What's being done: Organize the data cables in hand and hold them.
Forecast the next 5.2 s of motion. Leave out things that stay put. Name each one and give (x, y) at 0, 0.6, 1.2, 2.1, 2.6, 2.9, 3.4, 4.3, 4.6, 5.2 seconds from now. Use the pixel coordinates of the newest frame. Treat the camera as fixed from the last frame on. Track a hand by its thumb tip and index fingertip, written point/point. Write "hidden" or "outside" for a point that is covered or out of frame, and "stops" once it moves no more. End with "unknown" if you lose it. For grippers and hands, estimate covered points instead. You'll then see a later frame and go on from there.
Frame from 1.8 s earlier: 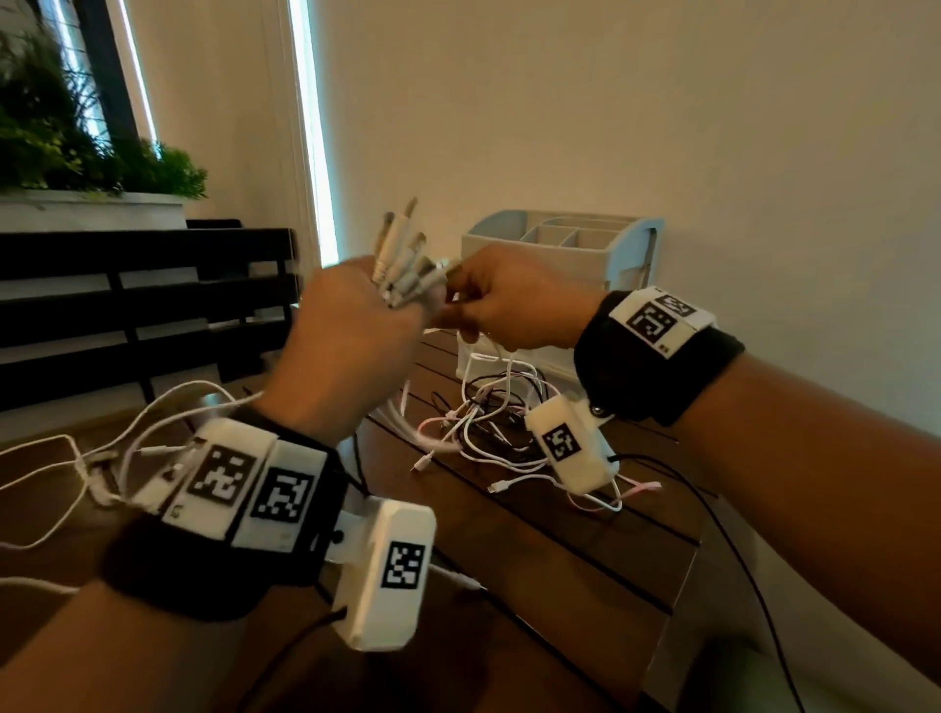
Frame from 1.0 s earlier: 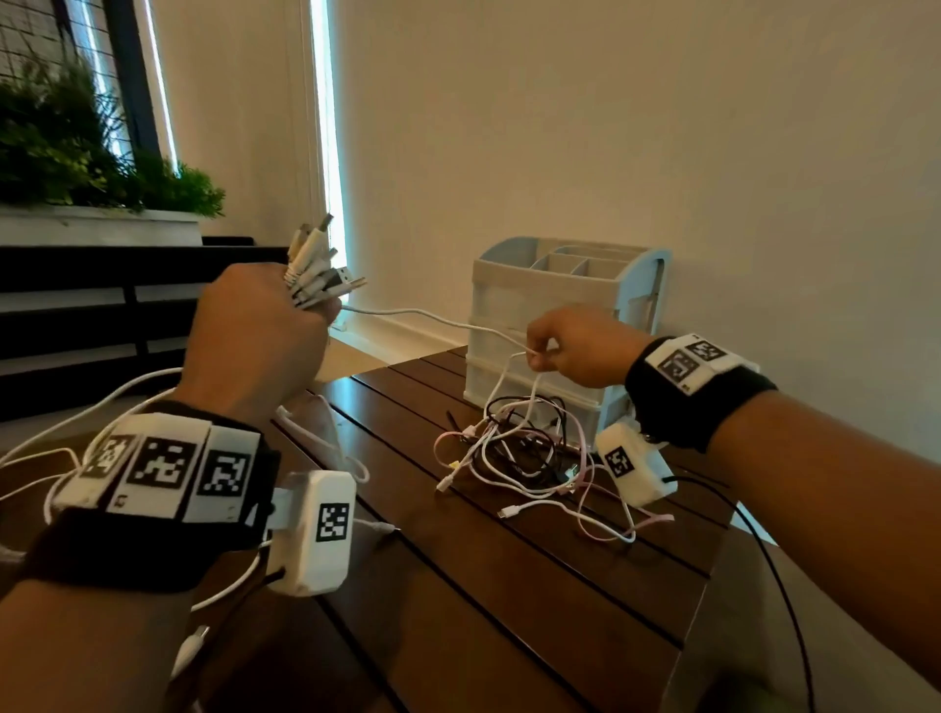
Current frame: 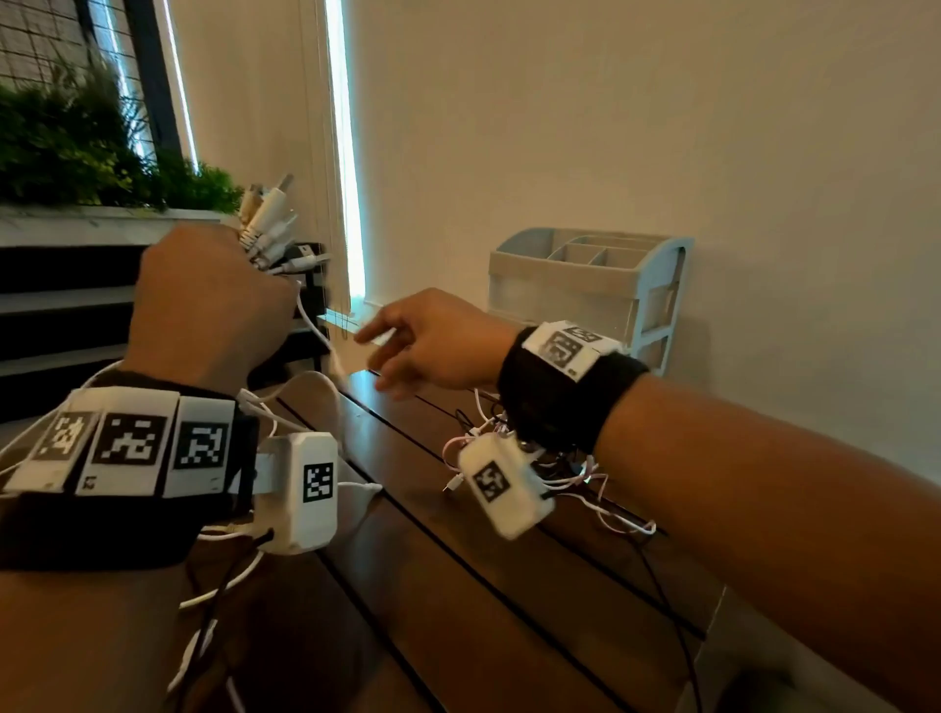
bundle of data cables: (271, 238) (283, 267) (340, 260) (364, 286) (407, 308) (404, 309) (253, 206) (351, 251) (417, 305) (345, 284)
white cable: (318, 334) (330, 392) (411, 394) hidden hidden hidden hidden hidden hidden hidden
white cable: (573, 485) (516, 359) (516, 424) (484, 327) (443, 394) (431, 412) (424, 327) (420, 377) (413, 424) (451, 327)
black cable: (527, 427) (527, 427) (527, 427) (527, 427) (527, 427) (527, 427) (511, 434) (517, 431) (516, 451) (516, 451)
pink multi-head cable: (551, 478) (551, 478) (491, 434) (480, 467) (480, 467) (480, 467) (501, 463) (509, 473) (499, 502) (499, 502)
left hand: (285, 268)/(251, 265) (301, 299)/(282, 314) (369, 247)/(359, 301) (401, 286)/(398, 329) (450, 311)/(442, 338) (448, 320)/(440, 343) (327, 201)/(312, 238) (393, 248)/(373, 290) (448, 318)/(422, 351) (352, 303)/(333, 323)
right hand: (390, 380)/(364, 349) (480, 421)/(493, 427) (498, 376)/(513, 375) (523, 240)/(525, 248) (439, 342)/(457, 339) (429, 373)/(453, 351) (493, 356)/(498, 353) (460, 346)/(479, 350) (445, 333)/(458, 333) (517, 330)/(528, 343)

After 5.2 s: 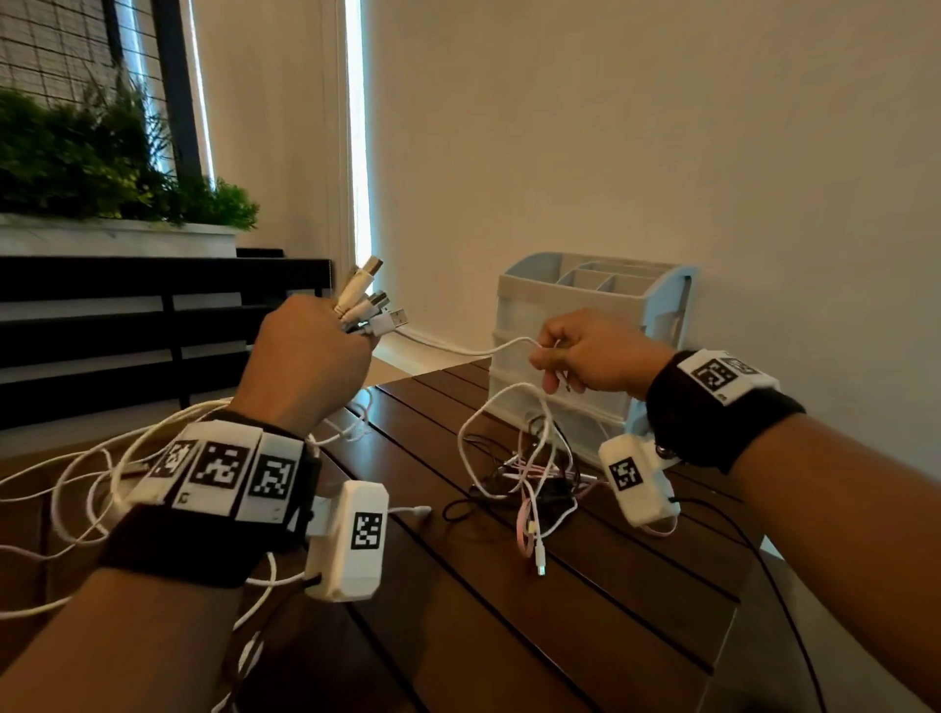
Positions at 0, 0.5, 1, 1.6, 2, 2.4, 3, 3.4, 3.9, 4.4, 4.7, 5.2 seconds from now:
bundle of data cables: (363, 306) (283, 251) (299, 306) (312, 284) (376, 300) (431, 335) (431, 341) (429, 329) (364, 296) (340, 275) (347, 261) (336, 247)
white cable: (468, 351) (413, 331) (342, 403) (347, 401) (429, 420) (470, 469) (457, 467) (445, 471) (432, 415) hidden hidden hidden
black cable: (532, 470) (532, 470) (532, 470) (513, 463) (476, 396) (486, 421) (480, 430) (471, 440) (460, 374) (437, 390) (439, 378) (421, 370)
pink multi-head cable: (526, 522) (526, 522) (526, 522) (526, 522) (499, 506) (535, 549) (526, 553) (526, 553) (521, 489) (515, 598) (509, 505) (495, 486)
white USB cable: (507, 434) (507, 434) (507, 434) (507, 434) (529, 476) (553, 533) (530, 527) (530, 527) (491, 467) (484, 494) (479, 409) (503, 427)
left hand: (369, 324)/(350, 344) (296, 273)/(276, 279) (293, 346)/(284, 342) (340, 295)/(326, 325) (411, 301)/(400, 339) (470, 373)/(460, 358) (469, 368)/(455, 368) (453, 343)/(457, 365) (391, 308)/(396, 330) (371, 272)/(382, 310) (382, 256)/(382, 287) (375, 247)/(363, 294)
right hand: (529, 354)/(539, 367) (511, 315)/(510, 307) (525, 426)/(529, 430) (505, 431)/(513, 435) (503, 326)/(502, 321) (467, 342)/(481, 333) (457, 321)/(464, 338) (451, 424)/(445, 426) (513, 398)/(512, 396) (490, 438)/(483, 437) (514, 393)/(510, 388) (497, 387)/(492, 382)

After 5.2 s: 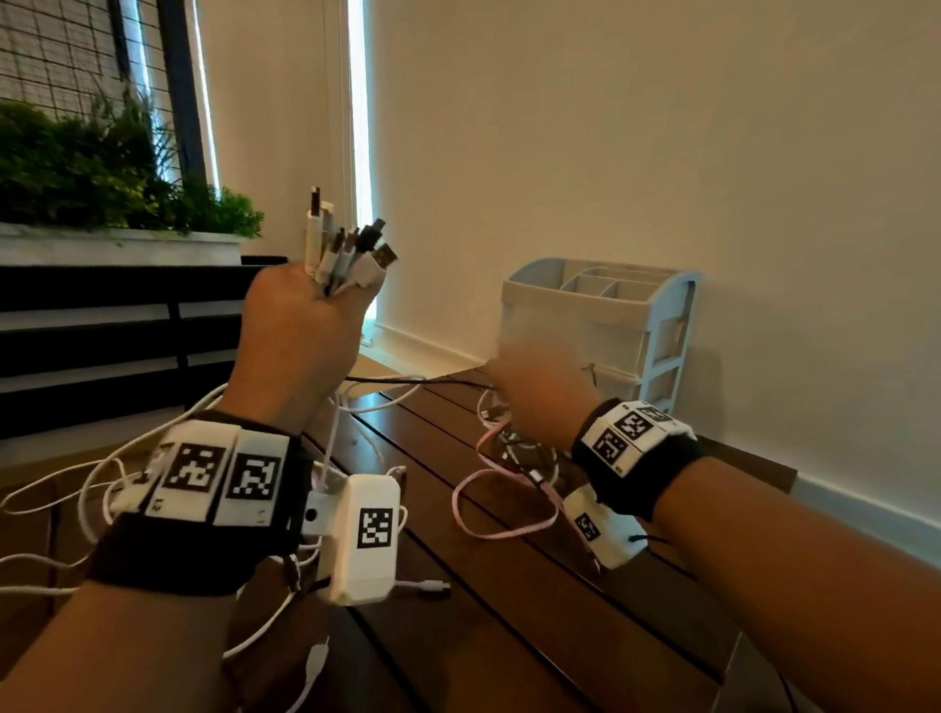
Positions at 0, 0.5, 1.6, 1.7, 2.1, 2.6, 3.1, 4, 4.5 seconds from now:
bundle of data cables: (341, 257) (281, 254) (455, 368) (447, 358) (442, 356) (420, 327) (390, 313) (360, 306) (347, 326)
black cable: (426, 379) (416, 404) (506, 441) (498, 403) (485, 405) (470, 385) (456, 377) (444, 384) (425, 386)
thin black cable: hidden hidden hidden hidden hidden hidden hidden (513, 515) (513, 494)
pink multi-head cable: (500, 492) (491, 521) (485, 537) (484, 528) (479, 514) (494, 509) (494, 498) (505, 515) (489, 525)
white USB cable: (507, 434) (483, 447) (470, 464) (462, 448) (489, 448) (485, 436) (493, 447) (482, 449) (528, 479)
left hand: (380, 257)/(368, 303) (318, 257)/(328, 304) (444, 387)/(440, 393) (439, 373)/(428, 378) (437, 372)/(423, 380) (419, 349)/(418, 359) (391, 329)/(380, 335) (365, 325)/(352, 327) (337, 349)/(328, 355)
right hand: (501, 393)/(496, 388) (495, 434)/(507, 439) (472, 417)/(473, 405) (499, 428)/(496, 418) (510, 428)/(507, 432) (516, 419)/(509, 426) (502, 414)/(501, 414) (515, 451)/(505, 444) (499, 392)/(519, 426)

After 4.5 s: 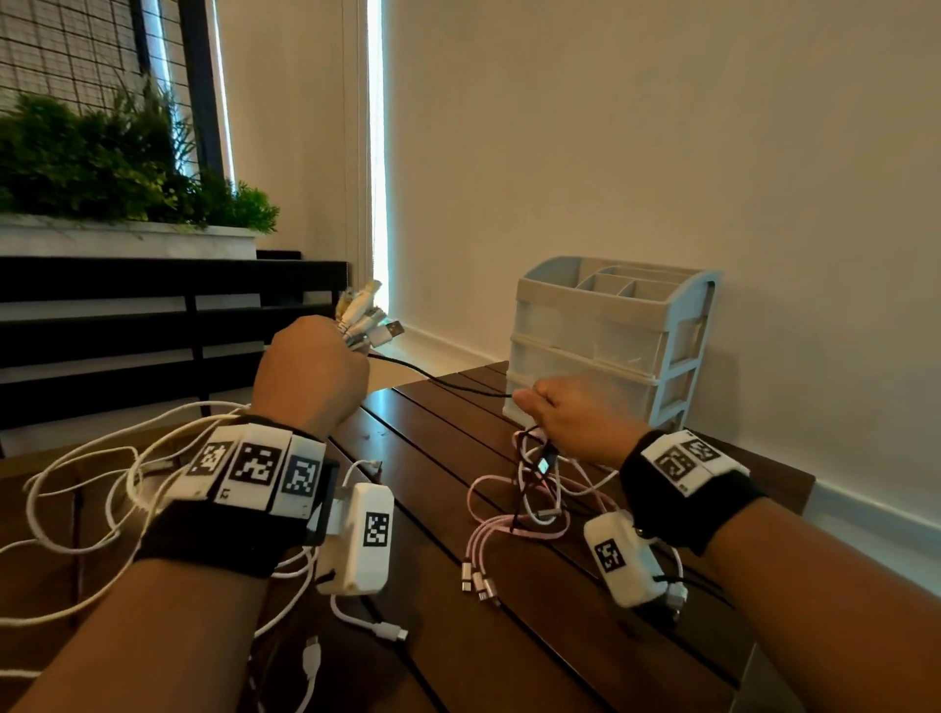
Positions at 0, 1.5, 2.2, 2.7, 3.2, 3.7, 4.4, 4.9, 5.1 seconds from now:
bundle of data cables: (365, 320) (436, 357) (409, 321) (392, 304) (366, 298) (379, 295) (440, 348) (394, 312) (368, 299)
black cable: (441, 382) (479, 406) (458, 381) (466, 386) (457, 370) (425, 415) (477, 398) (468, 352) (462, 356)
thin black cable: (526, 492) (484, 476) (491, 470) (526, 492) (514, 525) (499, 513) (477, 521) (491, 501) (488, 509)
pink multi-head cable: (503, 522) (499, 506) (521, 492) (541, 507) (546, 547) (528, 540) (518, 536) (517, 502) (514, 501)
white USB cable: (544, 478) (521, 491) (520, 477) (526, 458) (532, 483) (529, 473) (499, 462) stops
left hand: (355, 344)/(346, 350) (433, 381)/(421, 386) (410, 351)/(395, 358) (391, 336)/(378, 337) (367, 332)/(351, 330) (375, 317)/(363, 320) (438, 368)/(422, 373) (393, 338)/(378, 337) (372, 325)/(357, 330)
right hand: (514, 390)/(534, 424) (510, 432)/(510, 428) (493, 400)/(514, 425) (512, 436)/(535, 450) (530, 425)/(539, 426) (478, 407)/(495, 408) (499, 433)/(496, 425) (505, 359)/(537, 390) (522, 387)/(533, 406)

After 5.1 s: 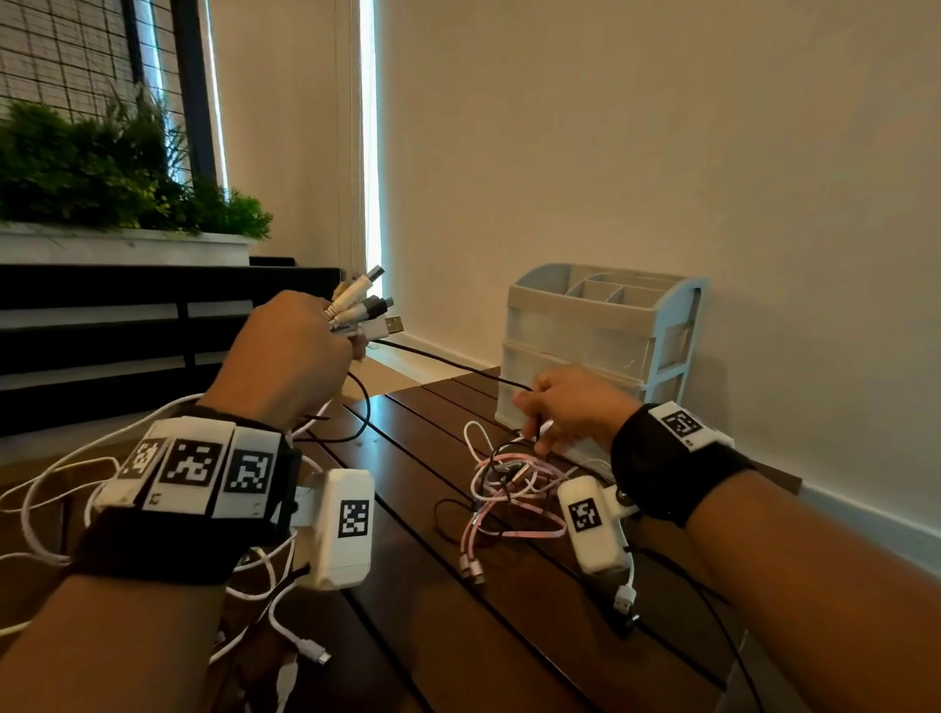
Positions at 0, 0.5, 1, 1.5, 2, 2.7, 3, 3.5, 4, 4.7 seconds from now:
bundle of data cables: (359, 307) (352, 309) (314, 278) (292, 263) (301, 314) (291, 272) (315, 278) (330, 282) (337, 283) (392, 310)
black cable: (453, 363) (460, 364) (405, 397) (393, 346) (338, 427) (361, 540) (364, 546) (370, 546) (375, 545) hidden
thin black cable: (478, 515) (484, 539) (484, 539) (484, 539) (484, 539) (518, 541) (520, 539) (513, 526) (516, 407) (486, 409)
pink multi-head cable: (503, 507) (480, 530) (480, 530) (480, 530) (480, 530) (480, 530) (518, 532) (535, 533) (488, 482) (476, 501)
white USB cable: (497, 468) (508, 492) (508, 492) (508, 492) (508, 492) (508, 492) (509, 452) (521, 455) (534, 458) (519, 478)
left hand: (363, 333)/(348, 338) (352, 337)/(332, 337) (304, 308)/(277, 316) (279, 294)/(257, 291) (278, 351)/(267, 354) (275, 305)/(253, 295) (299, 312)/(288, 303) (313, 311)/(307, 307) (333, 306)/(326, 314) (418, 319)/(414, 364)
right hand: (512, 393)/(523, 412) (534, 390)/(544, 410) (500, 423)/(516, 428) (419, 407)/(408, 380) (483, 509)/(485, 505) (504, 519)/(500, 515) (505, 499)/(487, 489) (516, 493)/(492, 491) (532, 343)/(533, 349) (496, 362)/(495, 355)

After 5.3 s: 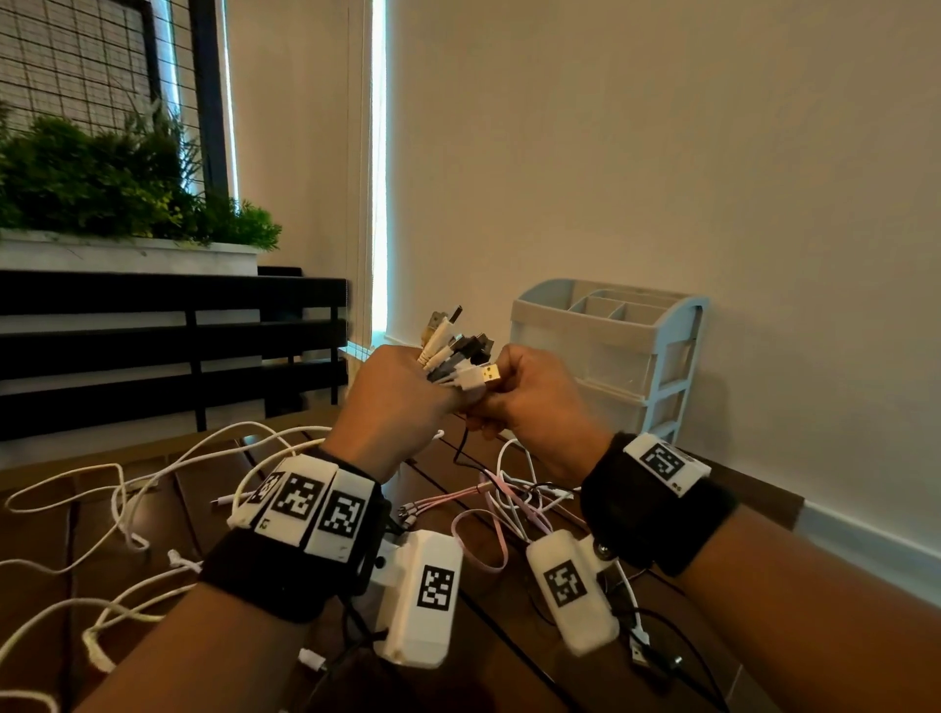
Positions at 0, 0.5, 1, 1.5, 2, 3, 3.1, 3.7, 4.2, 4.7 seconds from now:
bundle of data cables: (453, 356) (407, 288) (303, 227) (390, 309) (455, 385) (311, 282) (279, 260) (354, 301) (472, 391) (391, 317)
thin black cable: (463, 448) (457, 399) (442, 395) (473, 481) (473, 462) (464, 359) (442, 350) (447, 399) (510, 452) (483, 392)
pink multi-head cable: (482, 522) (482, 522) (501, 495) (517, 519) (448, 532) (514, 520) stops
white USB cable: (518, 492) (518, 492) (521, 473) (545, 482) (510, 490) (556, 486) stops
left hand: (487, 377)/(450, 387) (434, 296)/(439, 337) (361, 243)/(352, 260) (417, 322)/(386, 348) (459, 410)/(438, 411) (326, 314)/(291, 326) (304, 290)/(264, 306) (372, 324)/(330, 307) (464, 417)/(452, 414) (393, 342)/(375, 354)
right hand: (466, 402)/(477, 385) (490, 445)/(485, 445) (516, 431)/(512, 440) (483, 423)/(498, 427) (473, 400)/(478, 405) (560, 417)/(562, 422) (558, 416)/(560, 423) (510, 387)/(513, 398) (498, 400)/(496, 409) (529, 431)/(530, 436)

